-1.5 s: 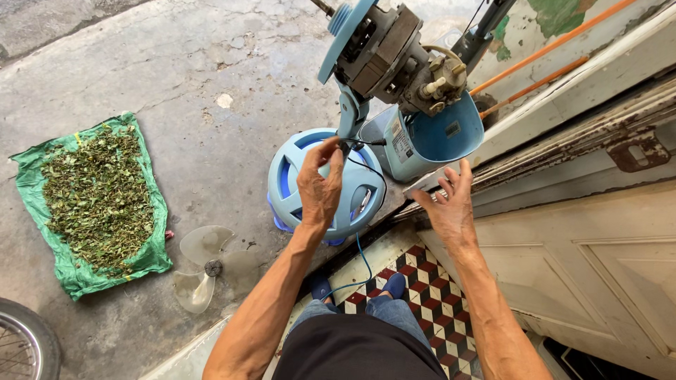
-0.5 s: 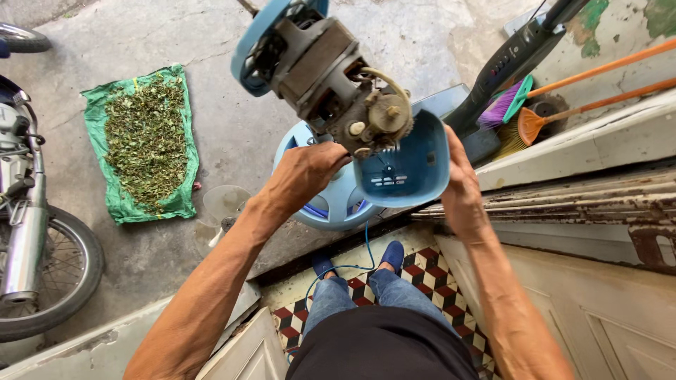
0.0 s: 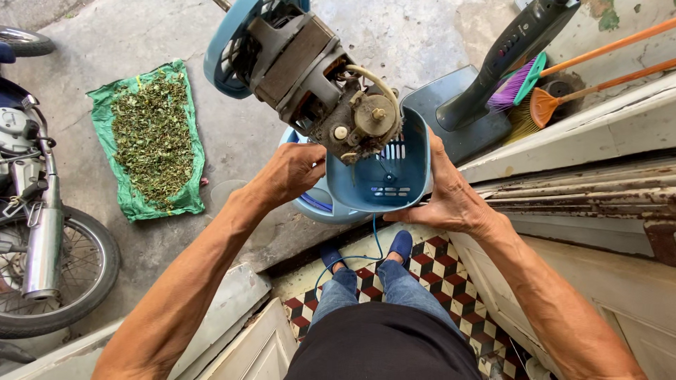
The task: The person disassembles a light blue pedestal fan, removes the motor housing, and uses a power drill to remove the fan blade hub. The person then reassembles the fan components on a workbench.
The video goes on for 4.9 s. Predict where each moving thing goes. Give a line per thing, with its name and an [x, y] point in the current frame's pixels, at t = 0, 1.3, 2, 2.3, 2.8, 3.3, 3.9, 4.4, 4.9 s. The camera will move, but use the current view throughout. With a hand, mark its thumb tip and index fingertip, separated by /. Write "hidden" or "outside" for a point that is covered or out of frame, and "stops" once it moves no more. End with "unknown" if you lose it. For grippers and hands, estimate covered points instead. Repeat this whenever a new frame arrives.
light blue pedestal fan: [312, 132] [323, 131] [326, 135] [327, 137] [334, 131] [339, 133] [328, 135] stops
light blue motor housing: [380, 169] [382, 182] [398, 173] [397, 172] [406, 174] [415, 186] [414, 156] [407, 172] [436, 155]
left hand: [329, 164]/[328, 162] [334, 168]/[335, 170] [335, 172]/[337, 169] [342, 167]/[336, 163] [344, 167]/[344, 160] [350, 164]/[348, 159] [331, 178]/[328, 156] [336, 188]/[306, 155] [349, 134]/[334, 123]
right hand: [393, 224]/[414, 122] [402, 236]/[418, 131] [391, 227]/[411, 152] [394, 223]/[419, 139] [404, 221]/[403, 160] [419, 216]/[413, 168] [406, 183]/[409, 177] [403, 205]/[410, 192] [428, 258]/[443, 244]

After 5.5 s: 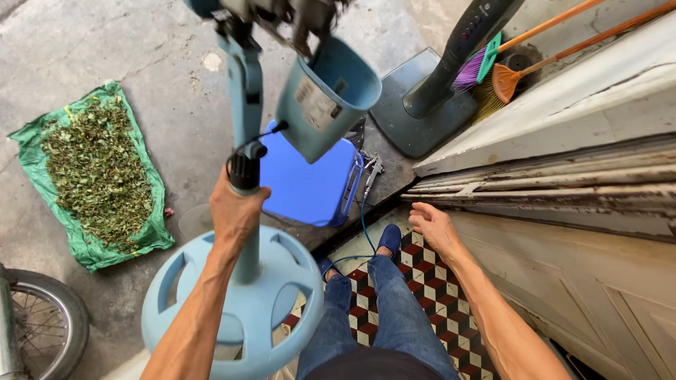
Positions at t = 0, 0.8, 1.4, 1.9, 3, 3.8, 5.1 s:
light blue pedestal fan: [245, 174] [297, 166] stops
light blue motor housing: [325, 100] [363, 153] [369, 148] [369, 140] [364, 141] stops
metal air spray gun with hose: [371, 172] hidden hidden [451, 125] [326, 85] [331, 93] [349, 103]
left hand: [267, 190]/[247, 169] [302, 183]/[290, 177] [307, 178]/[292, 174] [308, 176]/[292, 170] stops
right hand: [412, 217]/[413, 203] [375, 185]/[366, 183] [385, 173]/[378, 172] [431, 146]/[434, 122] [323, 93]/[335, 95] [326, 102]/[341, 97] [352, 113]/[362, 105]

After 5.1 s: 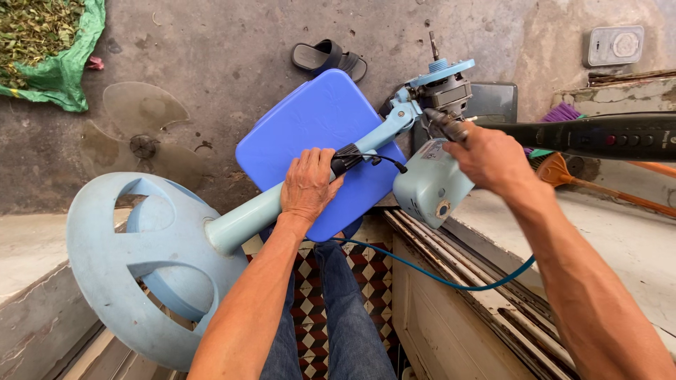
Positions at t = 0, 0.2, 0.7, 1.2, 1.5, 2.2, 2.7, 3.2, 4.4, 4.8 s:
light blue motor housing: [433, 183] [438, 178] [443, 165] [443, 165] [442, 165] [443, 154] [423, 154] [426, 150] [398, 91] [396, 82]
metal air spray gun with hose: [449, 128] [454, 119] [507, 107] [514, 115] [525, 163] [494, 174] [473, 156] [484, 197] [453, 176] [442, 176]
left hand: [346, 177]/[332, 157] [347, 177]/[332, 157] [344, 179]/[333, 155] [344, 176]/[333, 153] [347, 175]/[333, 153] [349, 171]/[336, 153] [349, 169]/[336, 152] [347, 170]/[346, 131] stops
right hand: [447, 146]/[461, 141] [452, 135]/[461, 129] [492, 124]/[491, 134] [503, 131]/[500, 151] [513, 161]/[508, 159] [485, 160]/[478, 163] [460, 152]/[441, 150] [469, 192]/[476, 184] [429, 184]/[420, 187] [425, 186]/[428, 180]

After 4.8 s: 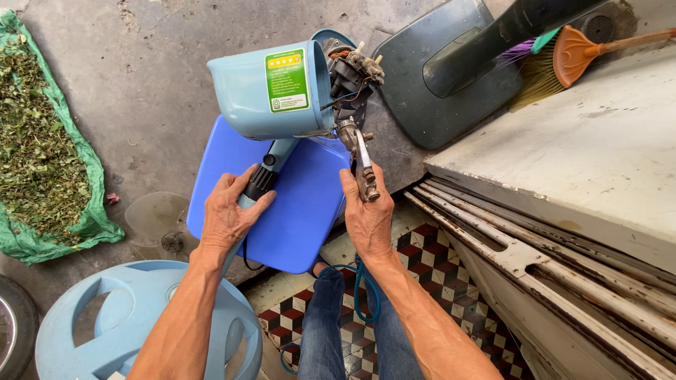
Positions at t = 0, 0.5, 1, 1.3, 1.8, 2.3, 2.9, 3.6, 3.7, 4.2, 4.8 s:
metal air spray gun with hose: [359, 156] [358, 146] [362, 148] [353, 147] [379, 119] [379, 123] [416, 105] [385, 92] [377, 98] [405, 118] [376, 129]
left hand: [271, 197]/[255, 166] [271, 196]/[255, 167] [271, 197]/[254, 167] [270, 197]/[254, 167] [270, 197]/[254, 166] [270, 197]/[254, 167] [269, 196]/[252, 166] [269, 196]/[252, 166] [269, 197]/[251, 168] [267, 196]/[250, 163] [268, 198]/[243, 176]
right hand: [344, 177]/[349, 168] [343, 163]/[350, 172] [341, 161]/[341, 167] [335, 165]/[342, 174] [354, 139]/[359, 145] [356, 138]/[365, 147] [390, 114]/[380, 130] [359, 109]/[369, 108] [352, 114]/[364, 112] [378, 131]/[373, 148] [358, 150]/[367, 155]

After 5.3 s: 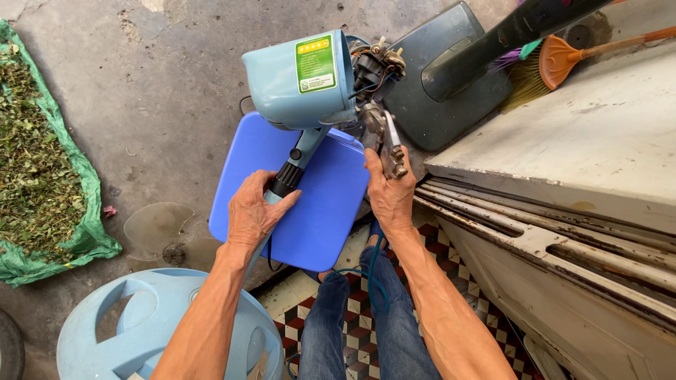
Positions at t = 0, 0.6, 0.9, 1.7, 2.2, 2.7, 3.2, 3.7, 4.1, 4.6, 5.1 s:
light blue motor housing: [300, 81] [277, 62] [283, 62] stops
metal air spray gun with hose: [384, 140] [384, 139] [353, 135] [353, 126] [346, 121] [349, 115] [418, 93] [401, 107] [381, 136] [389, 130] [360, 136]
right hand: [367, 151]/[373, 157] [360, 154]/[356, 158] [343, 152]/[356, 134] [352, 143]/[361, 133] [344, 138]/[355, 127] [340, 132]/[355, 118] [390, 107]/[389, 113] [376, 126]/[372, 140] [362, 153]/[363, 166] [372, 145]/[376, 149] [352, 148]/[363, 147]

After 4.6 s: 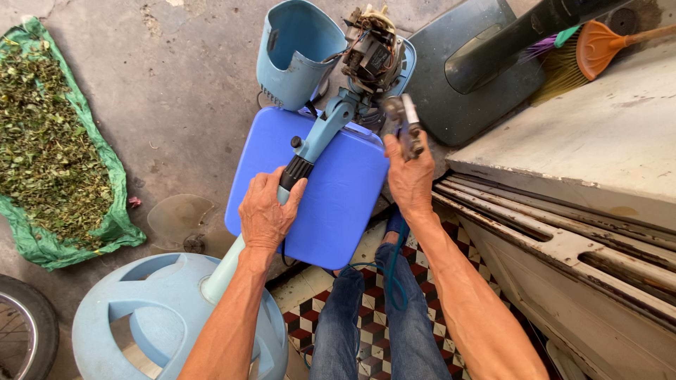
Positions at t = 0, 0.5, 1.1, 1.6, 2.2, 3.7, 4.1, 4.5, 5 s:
light blue pedestal fan: [296, 172] [296, 174] [296, 173] [301, 178] [311, 187] [317, 188] stops
light blue motor housing: [298, 54] [298, 56] [297, 54] [308, 55] [389, 112] [406, 142] [411, 146] [415, 143] [415, 139]
metal air spray gun with hose: [407, 126] [376, 132] [404, 125] [365, 150] [475, 103] [443, 69] [436, 82] [497, 113] [474, 216]
left hand: [302, 182]/[284, 170] [304, 183]/[284, 169] [306, 183]/[284, 170] [312, 186]/[285, 171] [319, 200]/[297, 184] [325, 203]/[304, 180] stops
right hand: [388, 141]/[392, 145] [367, 144]/[378, 143] [390, 142]/[399, 139] [363, 171]/[372, 150] [430, 138]/[433, 125] [423, 93]/[432, 96] [420, 111]/[431, 127] [468, 139]/[466, 160] [460, 247]/[468, 245]

